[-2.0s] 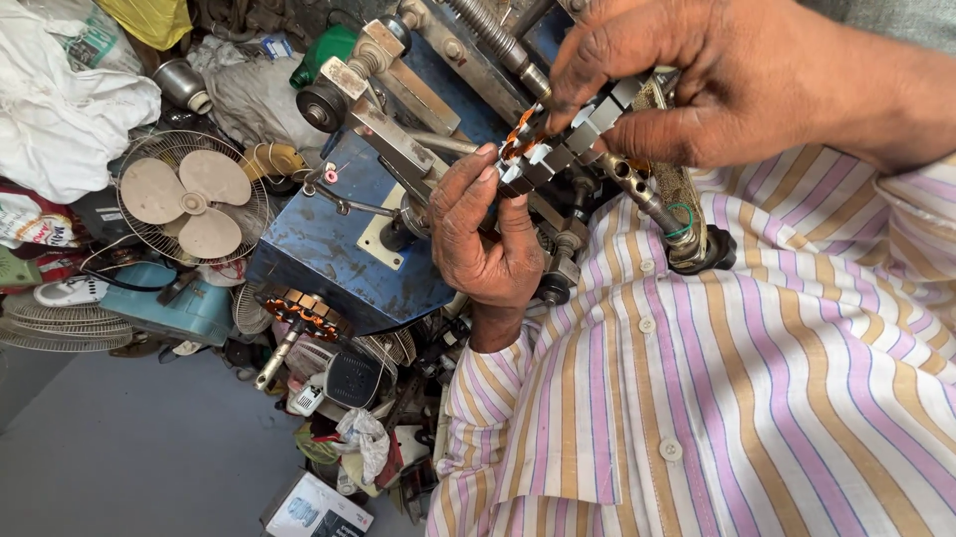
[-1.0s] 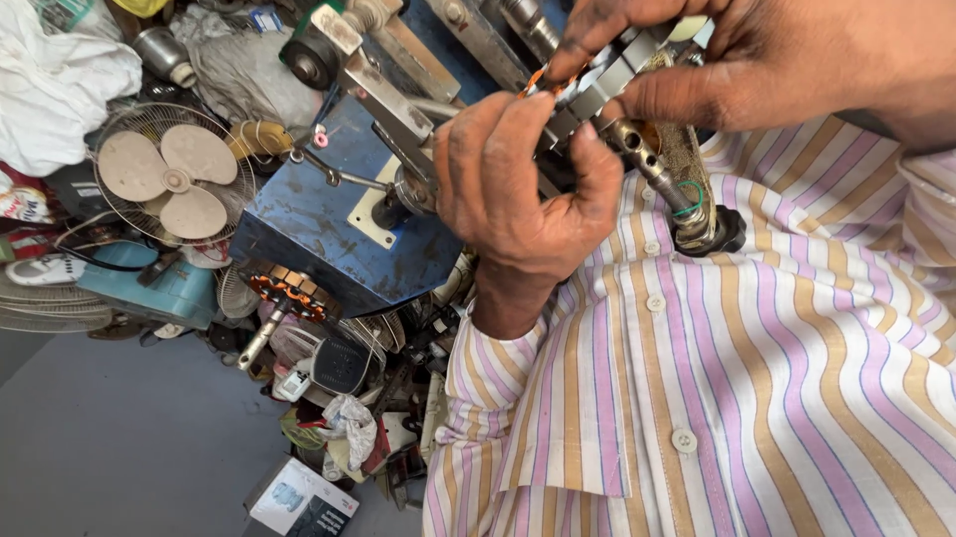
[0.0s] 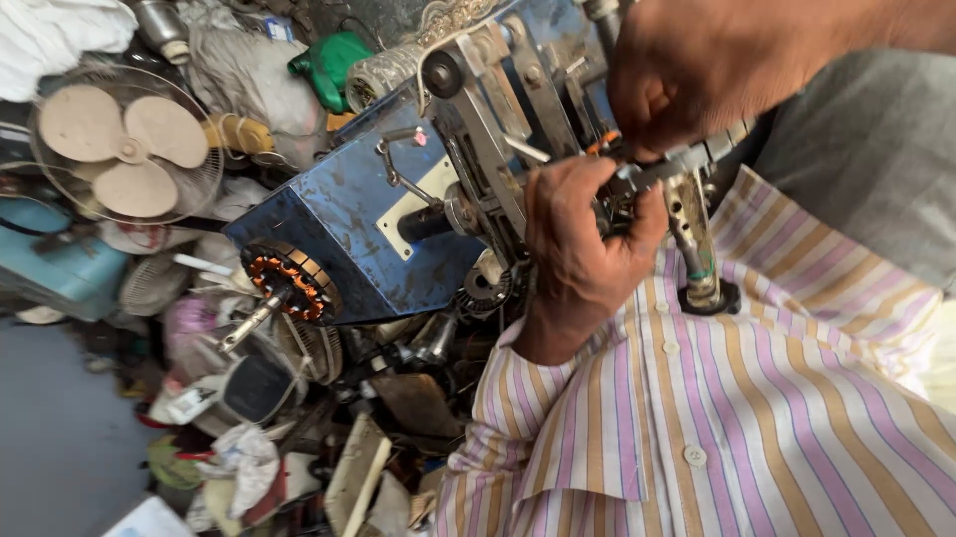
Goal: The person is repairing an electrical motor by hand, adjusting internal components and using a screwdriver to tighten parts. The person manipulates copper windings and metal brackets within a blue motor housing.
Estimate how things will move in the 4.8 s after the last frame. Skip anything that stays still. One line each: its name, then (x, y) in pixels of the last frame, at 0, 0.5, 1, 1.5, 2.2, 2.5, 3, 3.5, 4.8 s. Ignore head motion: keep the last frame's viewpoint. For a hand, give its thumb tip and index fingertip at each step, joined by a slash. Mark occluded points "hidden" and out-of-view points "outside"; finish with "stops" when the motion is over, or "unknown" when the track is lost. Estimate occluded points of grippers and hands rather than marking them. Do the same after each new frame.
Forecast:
grey stator with copper windings and white slot liners: (665, 158) (637, 158) (626, 169) (674, 208) (677, 209) (682, 203) (679, 199) (671, 223) (675, 239)
left hand: (652, 178)/(608, 160) (627, 173)/(581, 150) (596, 178)/(571, 154) (560, 232)/(553, 227) (636, 261)/(656, 248) (661, 249)/(673, 230) (679, 298)/(666, 298) (675, 272)/(660, 290) (676, 278)/(676, 273)
right hand: (633, 153)/(653, 135) (635, 158)/(641, 143) (621, 146)/(624, 131) (725, 254)/(735, 159) (729, 225)/(694, 183) (721, 222)/(695, 191) (702, 211)/(693, 188) (687, 238)/(681, 212) (704, 252)/(691, 224)

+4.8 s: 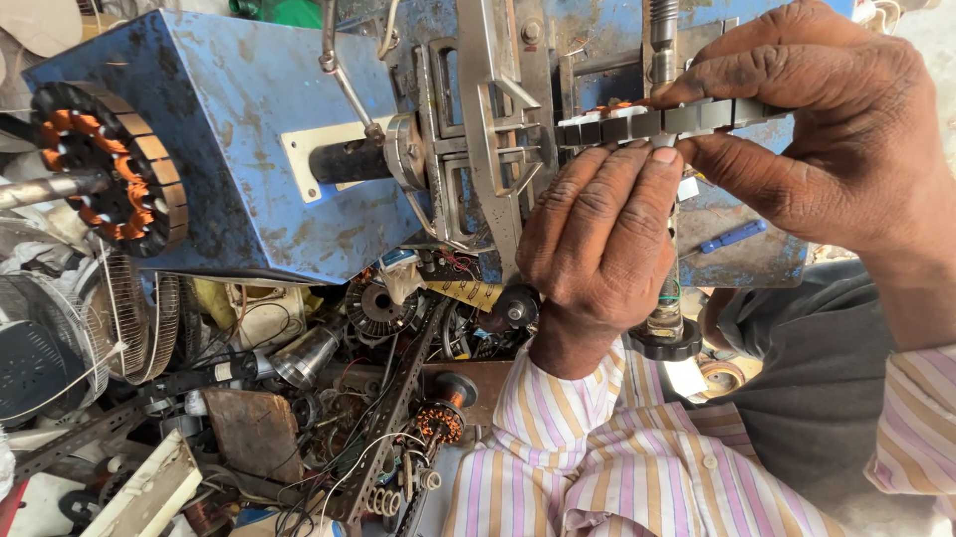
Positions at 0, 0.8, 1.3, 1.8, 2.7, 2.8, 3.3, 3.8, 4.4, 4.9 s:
grey stator with copper windings and white slot liners: (672, 116) (770, 68) (866, 68) (814, 70) (766, 58) (776, 52) (797, 31) outside (707, 60) (732, 1)
left hand: (656, 175)/(666, 145) (712, 123)/(749, 88) (761, 73)/(769, 28) (723, 82)/(752, 25) (715, 68)/(710, 26) (706, 60)/(701, 10) (695, 97)/(755, 54) (710, 59)/outside (725, 43)/(703, 10) outside/(716, 3)
right hand: (693, 159)/(695, 100) (732, 108)/(729, 43) (794, 102)/(813, 25) (757, 97)/(784, 14) (736, 95)/(756, 35) (752, 95)/(769, 13) (778, 82)/(789, 18) (741, 46)/outside (756, 66)/(743, 47) (731, 44)/(748, 8)

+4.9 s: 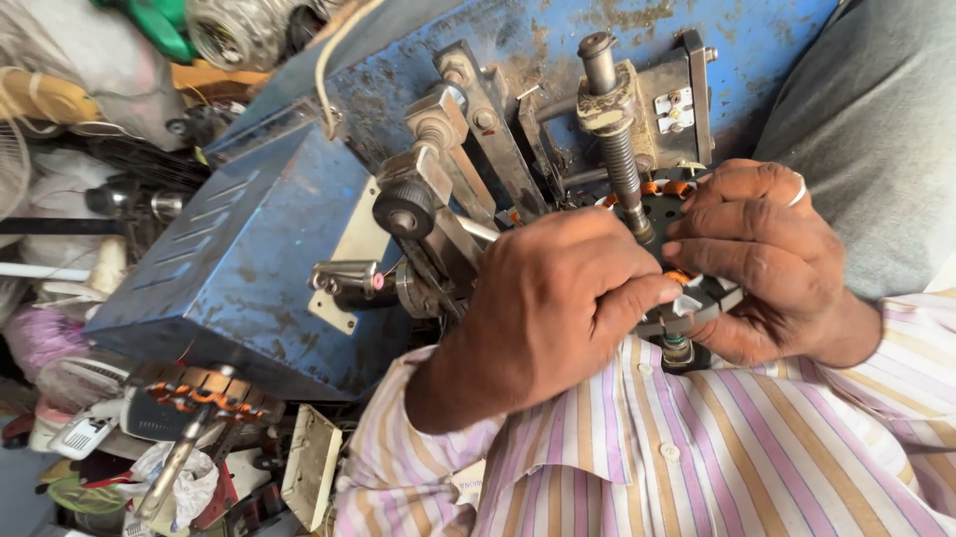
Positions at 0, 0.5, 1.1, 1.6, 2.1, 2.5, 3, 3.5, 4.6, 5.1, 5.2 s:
grey stator with copper windings and white slot liners: (665, 261) (633, 253) (679, 147) (660, 189) (662, 172) (687, 80) stops
steel wire guide arm: (341, 277) (341, 277) (341, 277) (387, 356) (423, 416) (436, 309) (436, 309) (436, 309) hidden hidden hidden
angled steel bracket with round rod: hidden hidden (537, 246) (537, 246) hidden hidden hidden hidden hidden (509, 397) (533, 424)
left hand: (675, 288)/(647, 276) (557, 316)/(565, 303) (459, 386)/(451, 389) (464, 276)/(470, 261) (447, 384)/(422, 387) (480, 300)/(477, 288) (468, 226)/(468, 233) (454, 390)/(443, 368) (450, 315)/(434, 308) (361, 372)/(374, 364) unknown
right hand: (669, 313)/(683, 251) (649, 359)/(666, 306) (834, 283)/(764, 151) (722, 335)/(708, 212) (779, 303)/(730, 205) (826, 211)/(830, 161) (845, 285)/(877, 216) (533, 431)/(522, 425) (473, 361)/(459, 329) (512, 474)/(503, 457) (527, 524)/(515, 501)

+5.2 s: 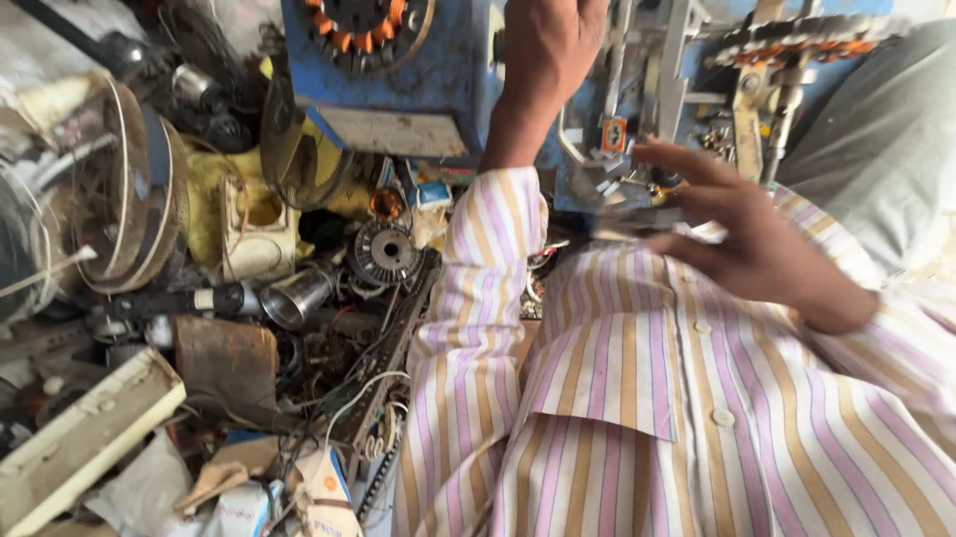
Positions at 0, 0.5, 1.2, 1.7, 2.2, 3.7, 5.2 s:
steel wire guide arm: hidden (585, 131) (634, 6) outside (595, 60) hidden hidden
angled steel bracket with round rod: (630, 224) outside outside outside outside hidden hidden
right hand: (649, 256)/(643, 227) outside outside outside outside (593, 15)/outside outside

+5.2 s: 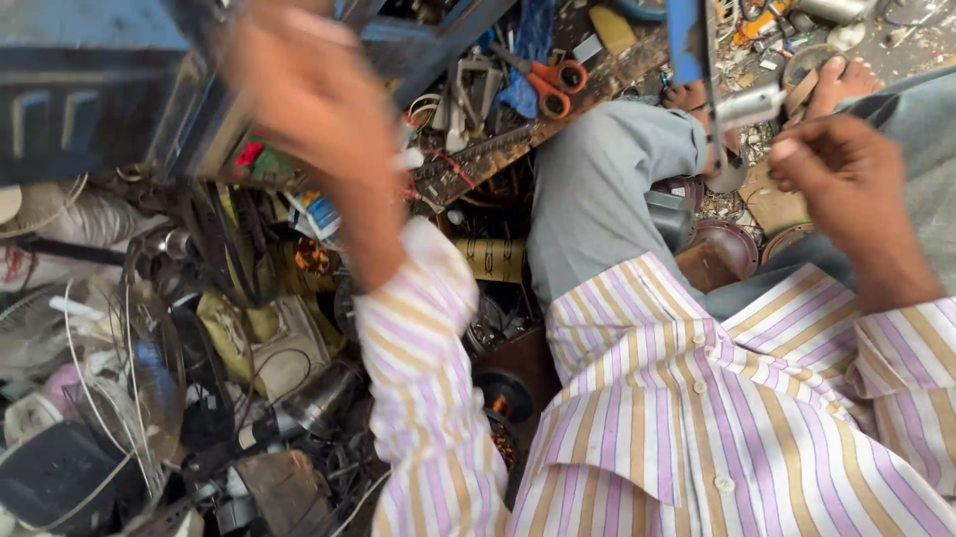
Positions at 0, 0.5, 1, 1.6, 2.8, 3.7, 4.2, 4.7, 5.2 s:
angled steel bracket with round rod: hidden hidden hidden (675, 197) (760, 259) (716, 299) (733, 234) (622, 162) (753, 132)
V-shaped slotted steel bracket: hidden hidden hidden hidden hidden (658, 273) (571, 255) (582, 273) (693, 167)
right hand: (778, 148)/(782, 148) (732, 166)/(749, 160) (702, 200)/(715, 181) (668, 203)/(673, 154) (725, 242)/(720, 230) (687, 283)/(682, 237) (693, 214)/(692, 144) (608, 152)/(598, 148) (728, 143)/(661, 128)

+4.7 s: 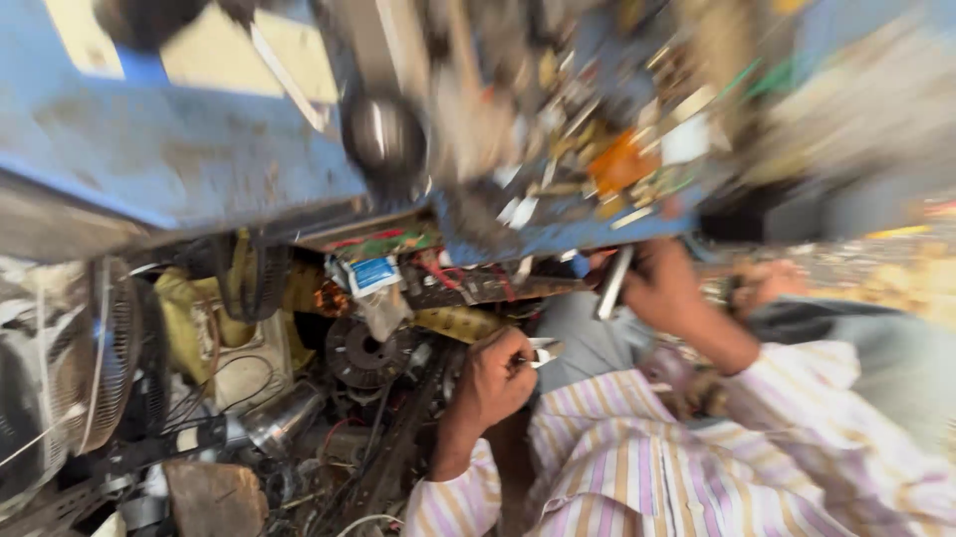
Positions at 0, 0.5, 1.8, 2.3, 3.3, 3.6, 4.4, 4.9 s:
angled steel bracket with round rod: (614, 280) (706, 313) (579, 200) (591, 220) hidden hidden hidden hidden
V-shaped slotted steel bracket: (538, 352) (638, 320) (490, 256) (478, 197) (500, 194) (505, 178) (558, 263) (474, 244)
left hand: (521, 361)/(518, 357) (594, 335)/(603, 325) (464, 267)/(467, 255) (450, 216)/(452, 202) (489, 192)/(479, 166) (487, 175)/(489, 154) (551, 280)/(546, 250) (445, 232)/(454, 220)
right hand: (606, 268)/(601, 260) (685, 312)/(645, 274) (592, 206)/(599, 200) (617, 296)/(599, 234) (507, 141)/(524, 107) (522, 141)/(520, 107) (528, 117)/(526, 93) (549, 119)/(546, 104)

